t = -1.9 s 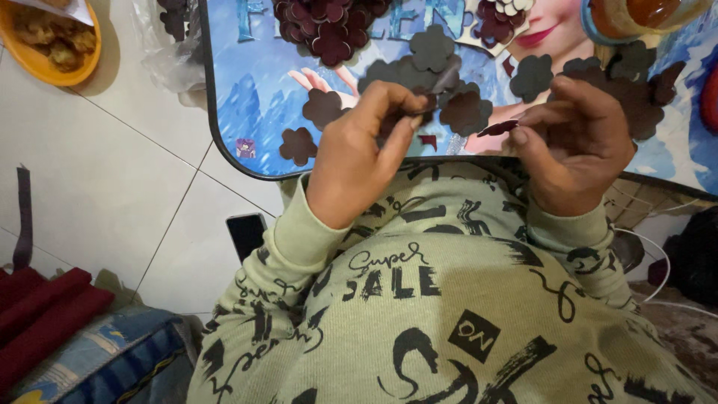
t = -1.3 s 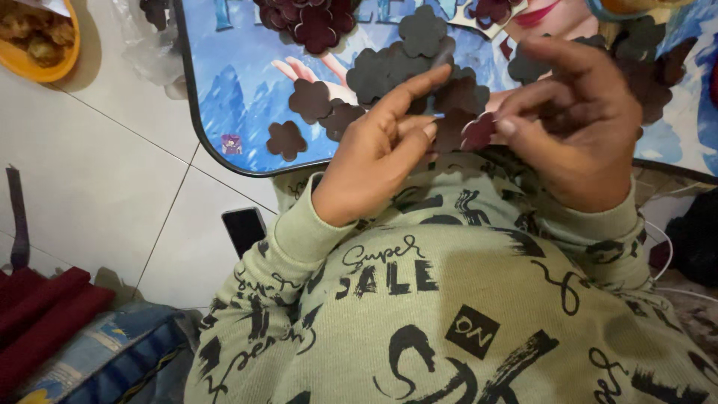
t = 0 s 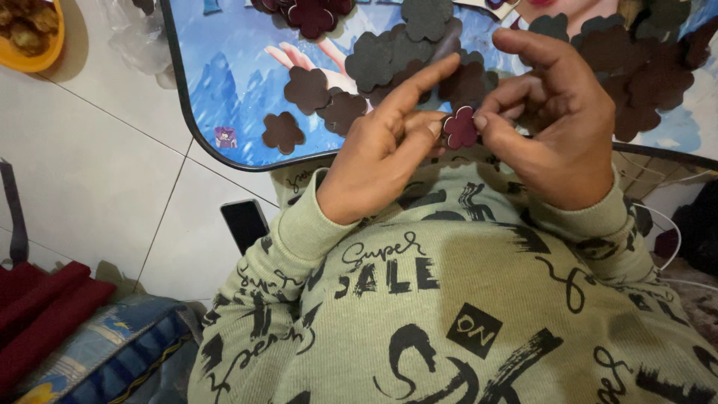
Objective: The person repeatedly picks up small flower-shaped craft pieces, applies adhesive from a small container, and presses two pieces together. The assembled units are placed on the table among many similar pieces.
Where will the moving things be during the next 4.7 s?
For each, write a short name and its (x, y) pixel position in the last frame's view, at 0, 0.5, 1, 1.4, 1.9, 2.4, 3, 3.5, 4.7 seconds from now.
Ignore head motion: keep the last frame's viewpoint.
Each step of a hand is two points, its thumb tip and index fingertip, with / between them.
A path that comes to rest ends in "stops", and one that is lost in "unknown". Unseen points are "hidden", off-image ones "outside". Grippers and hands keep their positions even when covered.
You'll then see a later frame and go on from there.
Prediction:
small maroon flower cutout: (460, 128) (459, 127) (462, 123) (463, 124) (463, 126) (464, 126) (467, 122) (467, 120) (427, 103)
dark brown flower cutout: (454, 129) (457, 128) (460, 124) (461, 125) (462, 127) (463, 127) (465, 123) (466, 121) (428, 106)
left hand: (434, 130)/(449, 62) (450, 133)/(444, 55) (448, 126)/(443, 48) (453, 128)/(447, 51) (452, 126)/(439, 46) (453, 127)/(441, 49) (454, 128)/(440, 43) (465, 137)/(444, 43) (411, 115)/(367, 7)
right hand: (482, 114)/(506, 39) (480, 115)/(505, 38) (500, 110)/(524, 38) (484, 119)/(513, 41) (479, 127)/(506, 44) (483, 124)/(507, 49) (507, 103)/(523, 35) (487, 110)/(519, 37) (490, 120)/(524, 41)

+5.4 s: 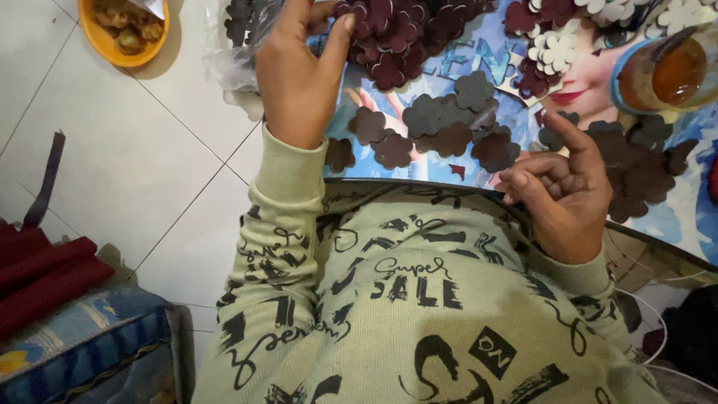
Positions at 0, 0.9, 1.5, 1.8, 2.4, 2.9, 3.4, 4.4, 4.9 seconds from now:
small flower cutout, maroon with white back: hidden hidden (595, 49) (585, 92) (572, 124) (562, 129) (550, 125) (532, 154) (530, 151)
left hand: (347, 18)/(328, 0) (577, 60)/(601, 11) (591, 54)/(609, 28) (574, 88)/(583, 42) (550, 128)/(565, 63) (541, 129)/(553, 61) (531, 123)/(538, 56) (474, 96)/(483, 62) (486, 75)/(478, 63)
right hand: (521, 173)/(552, 118) (665, 110)/outside (671, 93)/outside (665, 114)/(715, 96) (593, 156)/(586, 129) (577, 152)/(572, 121) (573, 164)/(568, 140) (551, 164)/(595, 129) (551, 156)/(596, 123)

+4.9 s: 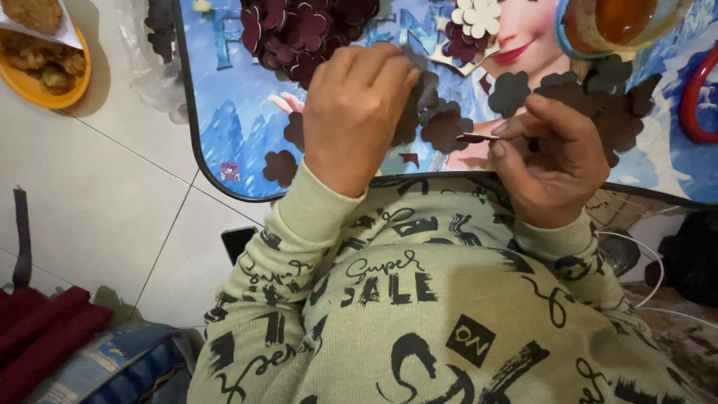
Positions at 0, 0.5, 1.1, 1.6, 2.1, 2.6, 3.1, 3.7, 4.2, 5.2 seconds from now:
small flower cutout, maroon with white back: (477, 138) (483, 152) (461, 169) (462, 161) (465, 156) (466, 154) (465, 150) (509, 140) (504, 143) (494, 142)
layered maroon and dark flower: hidden (441, 117) (304, 58) hidden hidden hidden hidden hidden hidden hidden
dark brown flower cutout: hidden hidden hidden hidden hidden hidden hidden hidden (405, 123) (442, 135)
left hand: (414, 74)/(401, 65) (419, 96)/(421, 62) (329, 67)/(293, 33) (284, 19)/(264, 15) (365, 133)/(357, 111) (355, 108)/(353, 73) (226, 2)/(226, 17) (401, 125)/(399, 97) (401, 120)/(396, 114) (422, 133)/(437, 94)
right hand: (499, 139)/(534, 103) (510, 153)/(544, 100) (484, 166)/(509, 119) (485, 158)/(514, 110) (488, 154)/(517, 103) (491, 153)/(522, 97) (491, 147)/(520, 100) (527, 135)/(572, 80) (526, 139)/(566, 86) (518, 137)/(553, 81)

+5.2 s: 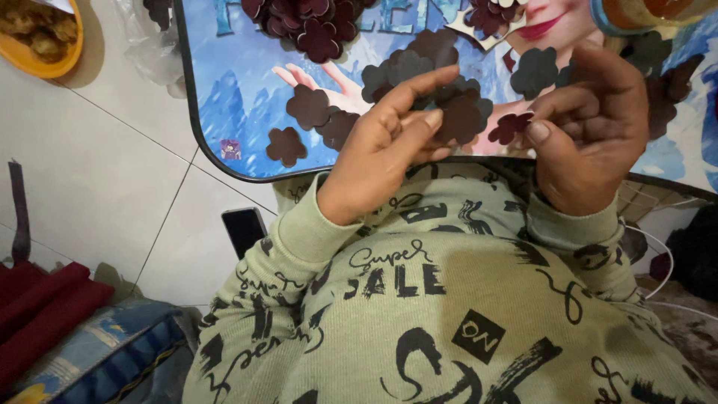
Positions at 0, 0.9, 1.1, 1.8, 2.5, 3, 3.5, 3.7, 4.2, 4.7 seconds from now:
small flower cutout, maroon with white back: (512, 128) (471, 136) (470, 136) (469, 132) (465, 130) (466, 129) (465, 132) (465, 130) (470, 111) (463, 110)
dark brown flower cutout: (458, 119) (463, 137) (462, 137) (467, 133) (463, 131) (464, 130) (464, 132) (464, 131) (469, 112) (462, 111)
left hand: (436, 115)/(455, 72) (446, 129)/(464, 82) (448, 130)/(465, 83) (460, 140)/(456, 74) (454, 132)/(448, 60) (454, 132)/(450, 60) (457, 135)/(450, 61) (460, 134)/(446, 60) (462, 135)/(443, 55) (451, 113)/(436, 51)
right hand: (539, 122)/(584, 61) (497, 127)/(521, 56) (495, 126)/(521, 53) (491, 124)/(519, 57) (500, 115)/(528, 53) (491, 118)/(526, 54) (489, 121)/(524, 59) (490, 121)/(524, 59) (506, 111)/(549, 48) (510, 97)/(544, 41)

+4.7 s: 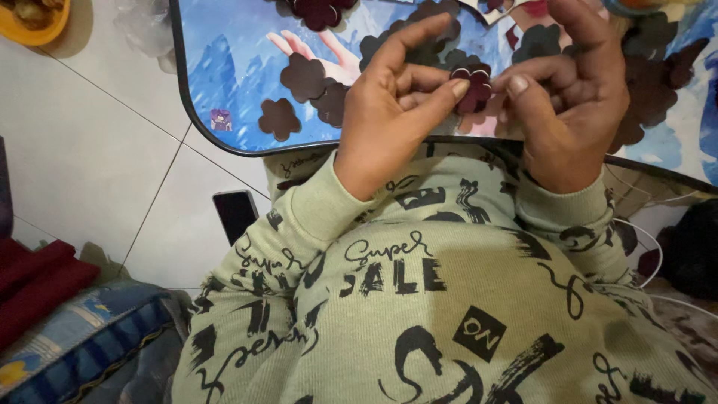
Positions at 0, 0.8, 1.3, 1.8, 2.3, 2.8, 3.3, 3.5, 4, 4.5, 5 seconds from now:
small flower cutout, maroon with white back: (471, 88) (467, 89) (472, 99) (466, 101) (472, 91) (463, 68) (469, 74) (469, 74) (470, 77) (469, 73) (469, 80)
dark brown flower cutout: (470, 89) (465, 90) (469, 98) (465, 97) (471, 86) (462, 62) (468, 68) stops
left hand: (458, 90)/(444, 22) (453, 89)/(443, 25) (464, 102)/(448, 26) (460, 97)/(449, 37) (461, 102)/(449, 31) (452, 79)/(427, 14) (458, 85)/(439, 21) (459, 86)/(442, 24) (453, 81)/(446, 27) (446, 75)/(444, 25) (445, 75)/(444, 26)
right hand: (520, 78)/(561, 16) (528, 76)/(555, 10) (487, 85)/(540, 9) (482, 90)/(533, 9) (494, 79)/(537, 5) (502, 72)/(554, 7) (490, 76)/(557, 14) (491, 75)/(562, 17) (489, 76)/(556, 26) (533, 78)/(599, 42) (492, 81)/(543, 49)

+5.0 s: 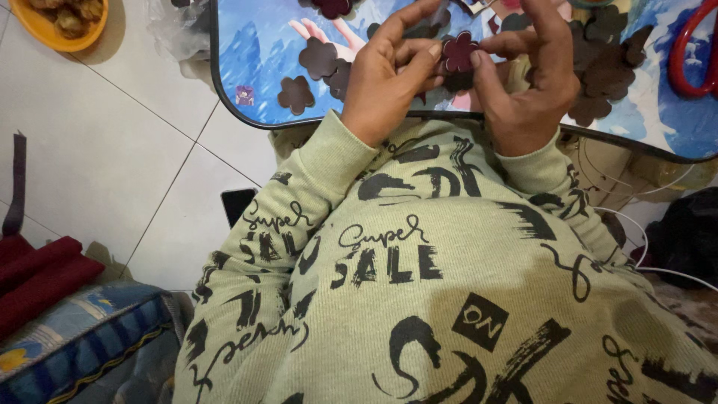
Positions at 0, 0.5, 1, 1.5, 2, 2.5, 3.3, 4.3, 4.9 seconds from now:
small flower cutout, maroon with white back: (459, 52) (456, 66) (477, 71) (602, 46) (631, 39) (660, 32) (572, 48) (498, 79) (477, 100)
dark brown flower cutout: (457, 53) (451, 66) (455, 65) (505, 74) (513, 82) (513, 82) (513, 82) hidden hidden
dark brown flower cutout: hidden hidden hidden hidden hidden hidden (400, 75) (418, 32) (462, 95)
left hand: (435, 50)/(434, 4) (442, 59)/(434, 4) (441, 59)/(432, 16) (487, 55)/(493, 10) (445, 42)/outside (409, 28)/outside (406, 83)/(396, 64) (396, 35)/(396, 28) (441, 76)/(446, 83)
right hand: (481, 51)/(528, 3) (472, 63)/(485, 26) (505, 68)/(551, 13) (620, 67)/(658, 56) outside (673, 54)/(684, 45) (587, 83)/(666, 35) (517, 87)/(590, 23) (503, 90)/(556, 8)

